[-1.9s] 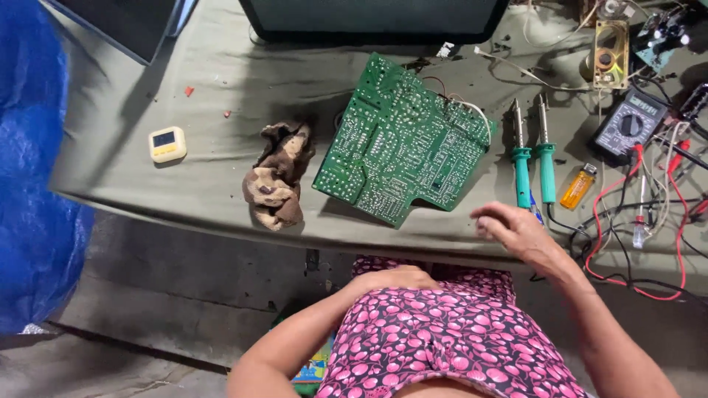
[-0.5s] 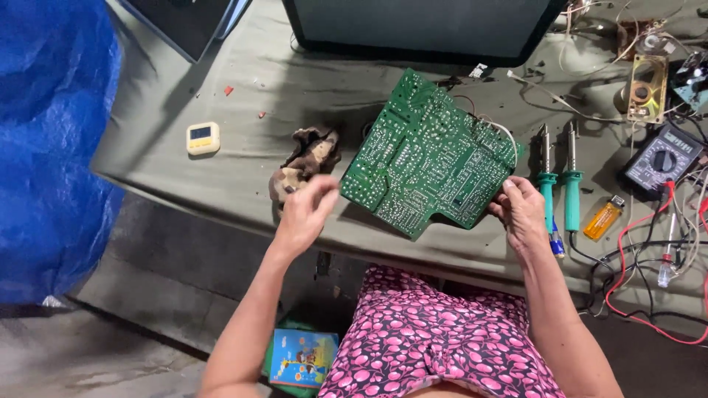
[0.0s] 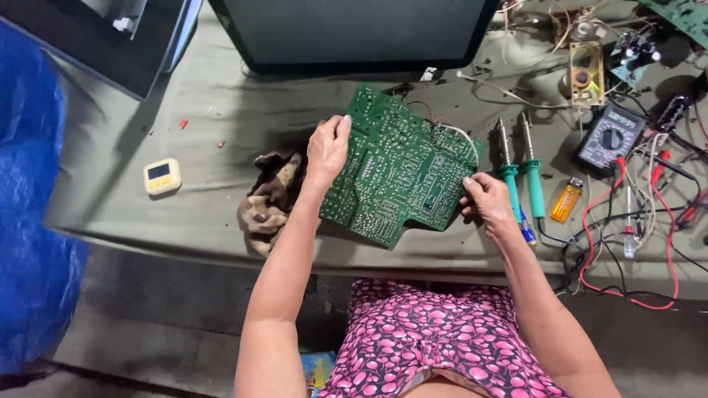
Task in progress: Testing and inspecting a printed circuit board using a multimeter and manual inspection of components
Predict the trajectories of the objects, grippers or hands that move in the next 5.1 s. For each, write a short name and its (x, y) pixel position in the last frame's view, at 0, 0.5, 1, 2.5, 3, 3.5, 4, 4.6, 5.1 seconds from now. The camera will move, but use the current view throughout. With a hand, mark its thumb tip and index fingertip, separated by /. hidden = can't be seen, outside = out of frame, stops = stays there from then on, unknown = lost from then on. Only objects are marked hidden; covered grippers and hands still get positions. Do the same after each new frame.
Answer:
circuit board with attached wires: (398, 168) (402, 167) (426, 146) (444, 210) (455, 232) (464, 246) (461, 238) stops
left hand: (349, 119)/(350, 125) (329, 121)/(338, 127) (346, 156)/(345, 138) (376, 266)/(356, 229) (384, 293)/(371, 254) (415, 315)/(404, 274) (434, 309)/(433, 285) (437, 305)/(437, 284) (411, 316)/(391, 285)
right hand: (465, 179)/(464, 182) (479, 167)/(475, 175) (509, 128)/(506, 122) (490, 202)/(491, 178) (579, 175)/(561, 177) (582, 191)/(550, 177) (578, 180)/(532, 171) (567, 173)/(529, 167) (567, 180)/(529, 172)

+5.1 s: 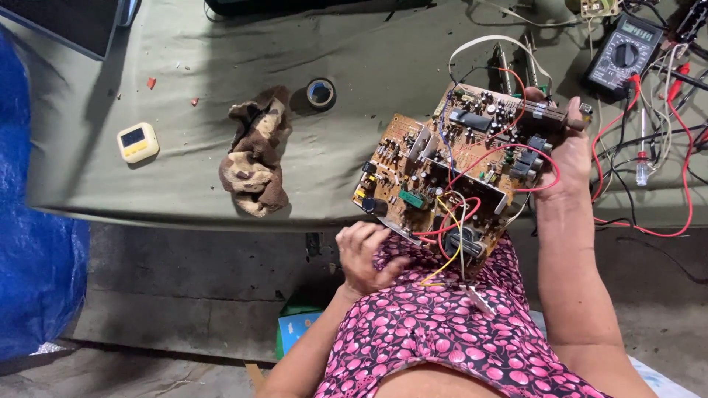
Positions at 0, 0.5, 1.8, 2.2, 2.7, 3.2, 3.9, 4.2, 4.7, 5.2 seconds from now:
circuit board with attached wires: (459, 171) (459, 173) (416, 115) (413, 109) (426, 111) (424, 109) (426, 102) (418, 96) (416, 98) (420, 107)
left hand: (407, 262)/(385, 232) (393, 235)/(381, 246) (385, 201)/(384, 209) (386, 201)/(392, 201) (387, 196)/(393, 199) (388, 191)/(393, 195) (372, 170)/(383, 173) (347, 136)/(327, 145) (351, 102)/(340, 101) (347, 107)/(345, 98)
right hand: (576, 96)/(531, 92) (579, 108)/(534, 99) (484, 15)/(469, 19) outside/(449, 8) outside/(467, 2) outside/(469, 6) (531, 7)/(494, 18) (540, 33)/(502, 43) (533, 127)/(521, 115) (523, 139)/(526, 129)

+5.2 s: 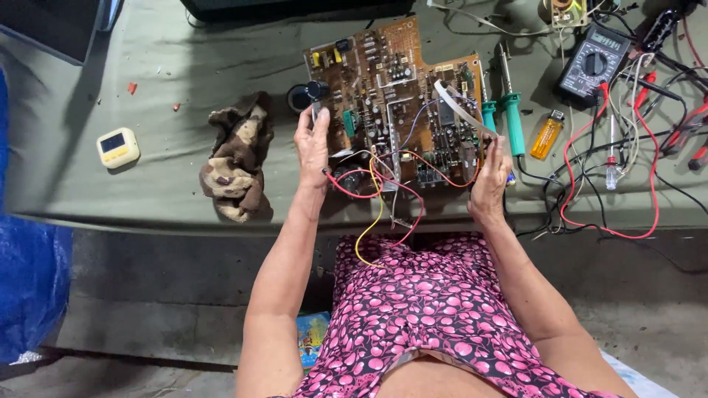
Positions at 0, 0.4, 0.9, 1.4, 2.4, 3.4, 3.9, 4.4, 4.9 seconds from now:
right hand: (496, 142)/(500, 132) (516, 136)/(500, 120) (523, 142)/(516, 145) (502, 157)/(497, 153) (389, 254)/(390, 229) (425, 257)/(407, 228) (469, 201)/(468, 176) (414, 257)/(411, 259) (476, 237)/(474, 240)

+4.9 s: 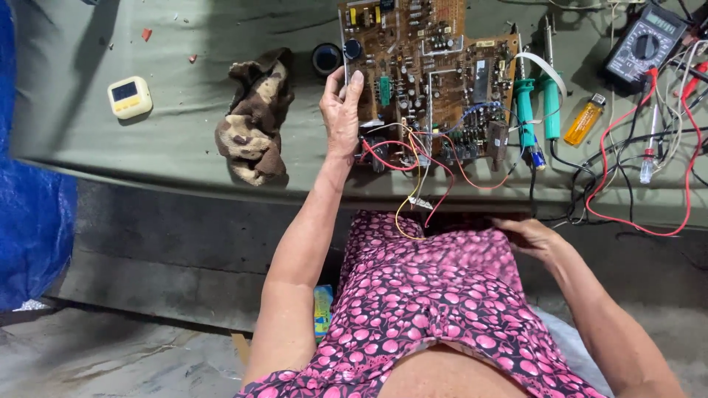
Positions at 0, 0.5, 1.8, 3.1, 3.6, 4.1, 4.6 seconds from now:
left hand: (359, 76)/(351, 67) (360, 75)/(352, 67) (368, 60)/(363, 64) (362, 71)/(356, 82) (362, 72)/(352, 76) (411, 100)/(420, 93) (355, 86)/(366, 91)
right hand: (494, 223)/(491, 226) (452, 175)/(469, 151) (535, 131)/(534, 138) (450, 134)/(444, 114) (476, 101)/(444, 101) (468, 103)/(436, 98) (520, 108)/(487, 98)

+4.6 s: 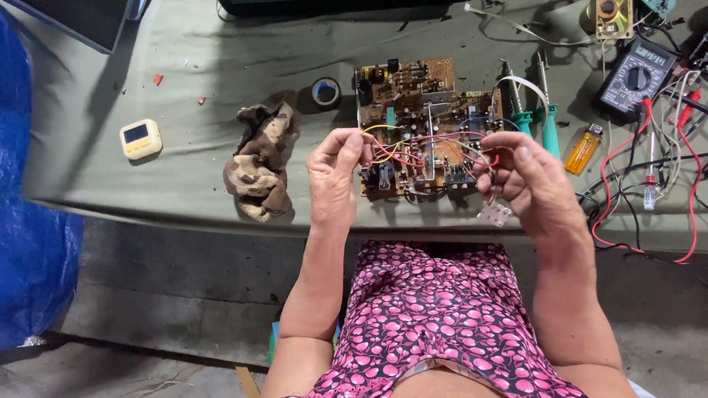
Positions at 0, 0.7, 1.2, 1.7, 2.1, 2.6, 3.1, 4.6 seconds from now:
left hand: (360, 135)/(371, 139) (379, 154)/(381, 153) (366, 162)/(370, 156) (386, 173)/(389, 166) (409, 190)/(408, 184) (424, 184)/(426, 178) (425, 183)/(422, 178) (413, 185)/(418, 179)
right hand: (521, 151)/(488, 139) (499, 152)/(496, 143) (512, 127)/(502, 128) (457, 174)/(449, 164) (449, 193)/(439, 187) (438, 198)/(427, 197) (433, 188)/(425, 184) (441, 200)/(437, 198)

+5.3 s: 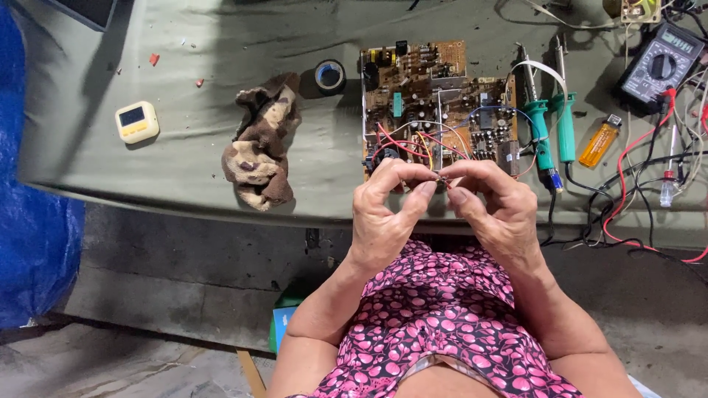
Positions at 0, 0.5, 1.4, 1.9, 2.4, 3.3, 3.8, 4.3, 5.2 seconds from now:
left hand: (434, 182)/(436, 176) (436, 186)/(435, 178) (439, 181)/(444, 175) (443, 184)/(444, 178) (441, 175)/(441, 189) (444, 177)/(445, 167) (442, 178)/(451, 170) (436, 173)/(441, 165) (440, 174)/(440, 162)
right hand: (451, 187)/(443, 173) (453, 187)/(443, 173) (460, 186)/(454, 167) (457, 183)/(449, 169) (453, 189)/(445, 173) (470, 175)/(460, 164) (469, 172)/(459, 163) (461, 174)/(452, 165) (460, 172)/(450, 164)

